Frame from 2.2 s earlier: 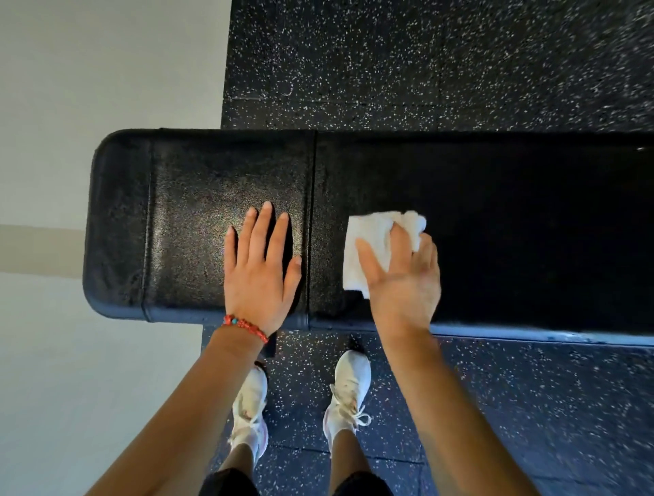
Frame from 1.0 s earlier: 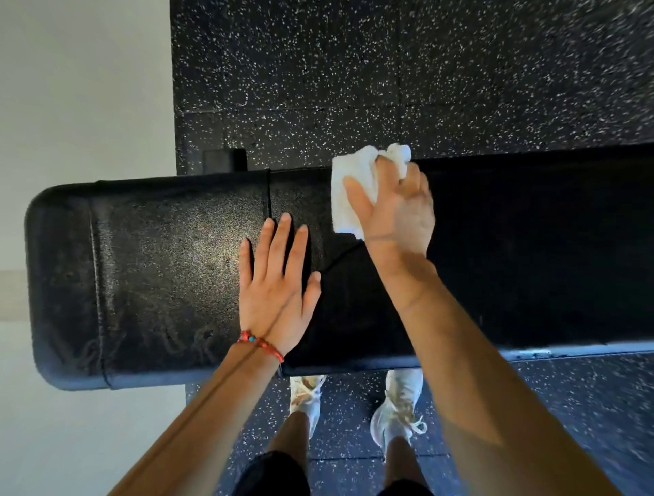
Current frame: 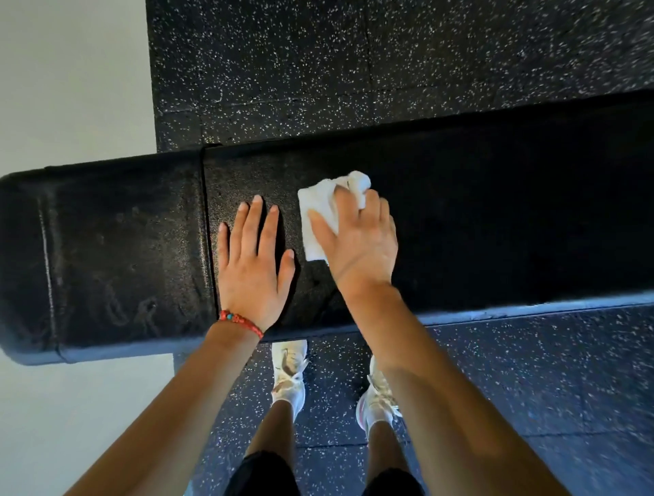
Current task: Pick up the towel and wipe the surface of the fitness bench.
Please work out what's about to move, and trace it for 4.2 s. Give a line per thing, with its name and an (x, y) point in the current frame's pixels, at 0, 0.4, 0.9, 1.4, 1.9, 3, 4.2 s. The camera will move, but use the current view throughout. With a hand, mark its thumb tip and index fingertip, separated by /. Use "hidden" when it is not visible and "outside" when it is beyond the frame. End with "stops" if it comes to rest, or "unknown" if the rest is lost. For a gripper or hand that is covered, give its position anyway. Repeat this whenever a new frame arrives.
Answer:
white folded towel: (332, 216) (368, 231) (370, 271) (456, 299) (480, 221) (449, 183) (603, 126)
left hand: (287, 245)/(270, 207) (264, 260)/(253, 224) (258, 269)/(250, 230) (298, 288)/(289, 247) (342, 266)/(333, 226) (405, 221)/(385, 185) (456, 204)/(435, 165)
right hand: (316, 208)/(339, 197) (352, 219)/(379, 212) (353, 259)/(379, 253) (443, 284)/(478, 278) (464, 202)/(496, 202) (441, 167)/(460, 163) (594, 110)/(623, 106)

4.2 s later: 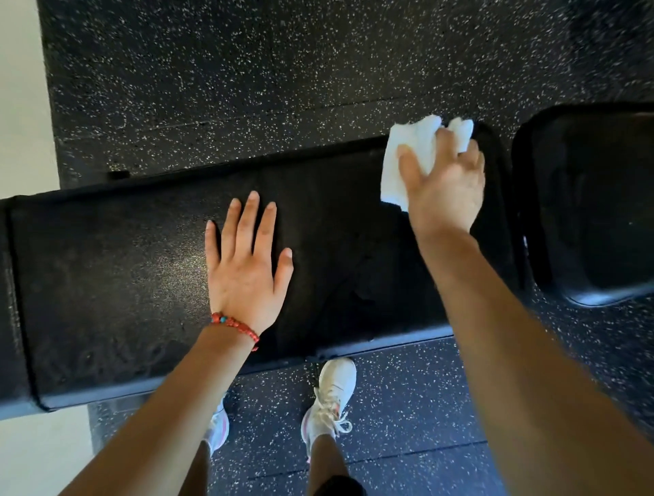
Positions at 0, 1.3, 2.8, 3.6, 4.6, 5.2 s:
white folded towel: (421, 162) (412, 214) (293, 354) (500, 312) (609, 266) (616, 209)
left hand: (284, 245)/(265, 205) (285, 270)/(274, 233) (224, 334)/(217, 295) (395, 304)/(382, 265) (513, 251)/(490, 212) (507, 212)/(486, 178)
right hand: (407, 148)/(438, 142) (393, 203)/(422, 196) (279, 346)/(308, 327) (482, 296)/(513, 286) (597, 252)/(614, 246) (595, 193)/(632, 190)

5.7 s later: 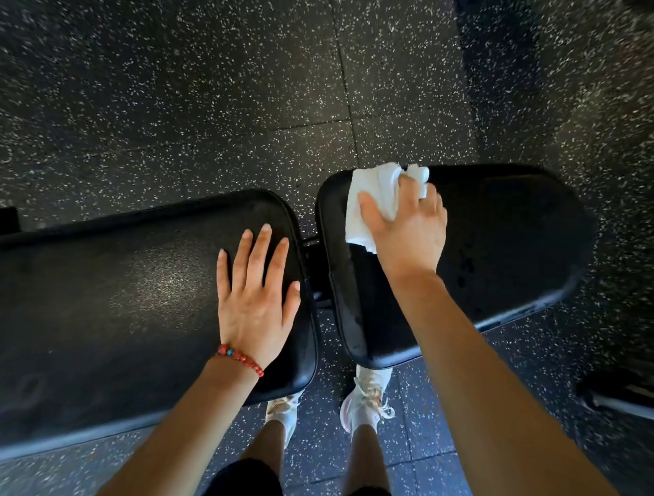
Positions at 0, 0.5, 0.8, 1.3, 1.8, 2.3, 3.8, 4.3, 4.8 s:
white folded towel: (383, 205) (414, 185) (481, 178) (437, 199) (460, 239) (459, 273) (560, 272) (536, 262) (581, 368)
left hand: (290, 275)/(277, 239) (342, 250)/(328, 213) (359, 256)/(340, 219) (360, 256)/(341, 219) (358, 256)/(342, 216) (319, 274)/(309, 237) (437, 291)/(440, 250) (437, 293)/(437, 255) (463, 326)/(446, 275)
right hand: (365, 196)/(395, 193) (392, 173)/(423, 169) (467, 160)/(499, 154) (423, 191)/(442, 188) (449, 228)/(474, 219) (442, 262)/(477, 251) (555, 249)/(574, 260) (526, 244)/(542, 248) (561, 341)/(586, 343)

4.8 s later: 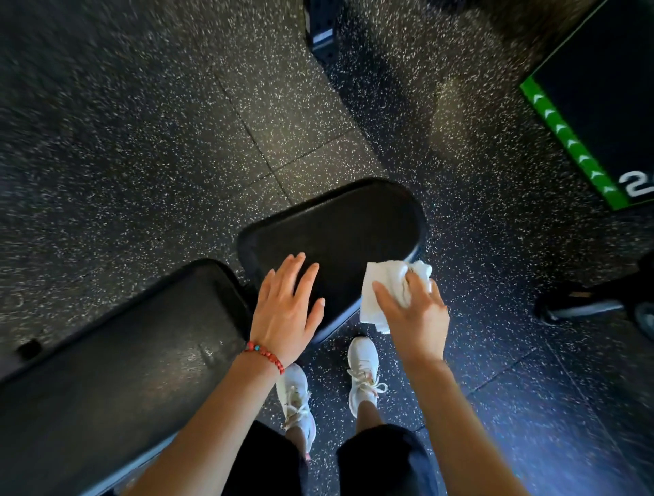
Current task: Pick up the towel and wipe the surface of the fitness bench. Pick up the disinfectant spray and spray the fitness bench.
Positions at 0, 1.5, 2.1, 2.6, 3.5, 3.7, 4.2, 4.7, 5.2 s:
white folded towel: (392, 294) outside outside outside outside outside outside outside outside
left hand: (319, 296)/(311, 270) outside outside outside outside outside outside outside unknown
right hand: (372, 283)/(397, 278) outside outside outside outside outside outside outside outside

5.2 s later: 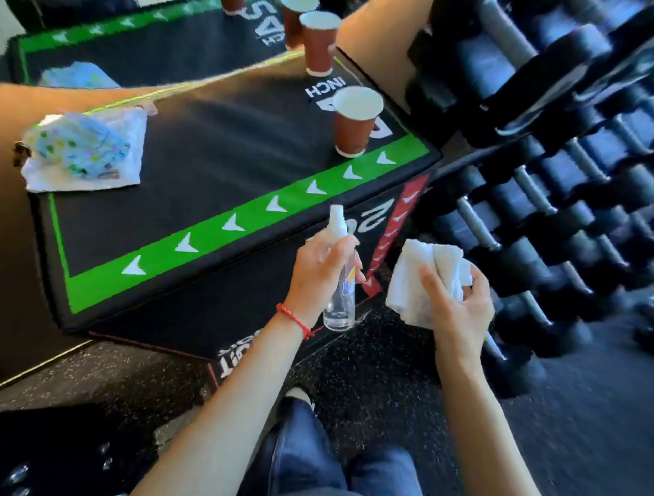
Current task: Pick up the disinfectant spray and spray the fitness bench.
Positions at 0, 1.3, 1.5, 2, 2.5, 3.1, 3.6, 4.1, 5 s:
white folded towel: (425, 280) outside outside outside outside outside outside hidden hidden
clear spray bottle: (339, 273) outside outside outside outside outside outside outside hidden
left hand: (355, 240)/(357, 253) outside outside outside outside outside outside unknown
right hand: (424, 265)/(450, 257) outside outside outside outside outside outside unknown

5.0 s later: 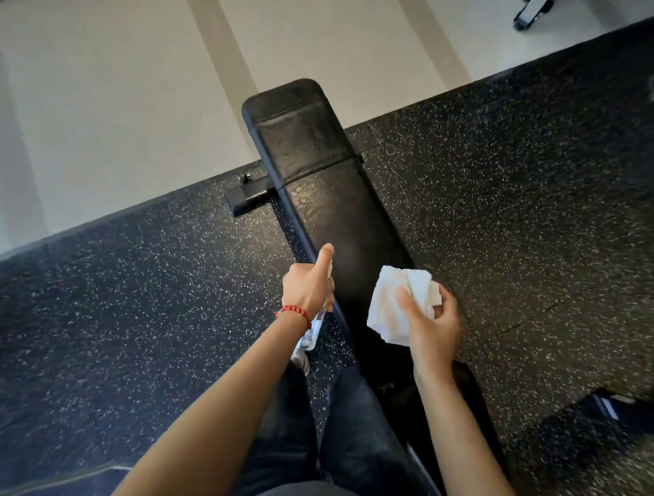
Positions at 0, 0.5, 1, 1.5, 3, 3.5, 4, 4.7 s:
white folded towel: (401, 303) (352, 204) (327, 107) (234, 54) outside outside outside outside
clear spray bottle: (319, 308) (261, 214) (246, 122) (150, 85) outside outside outside outside
left hand: (328, 243)/(328, 290) (269, 148)/(273, 189) (244, 73)/(252, 99) (137, 25)/(145, 67) outside outside outside outside
right hand: (399, 289)/(425, 279) (347, 189)/(376, 180) (321, 92)/(346, 85) (223, 40)/(249, 29) outside outside outside outside

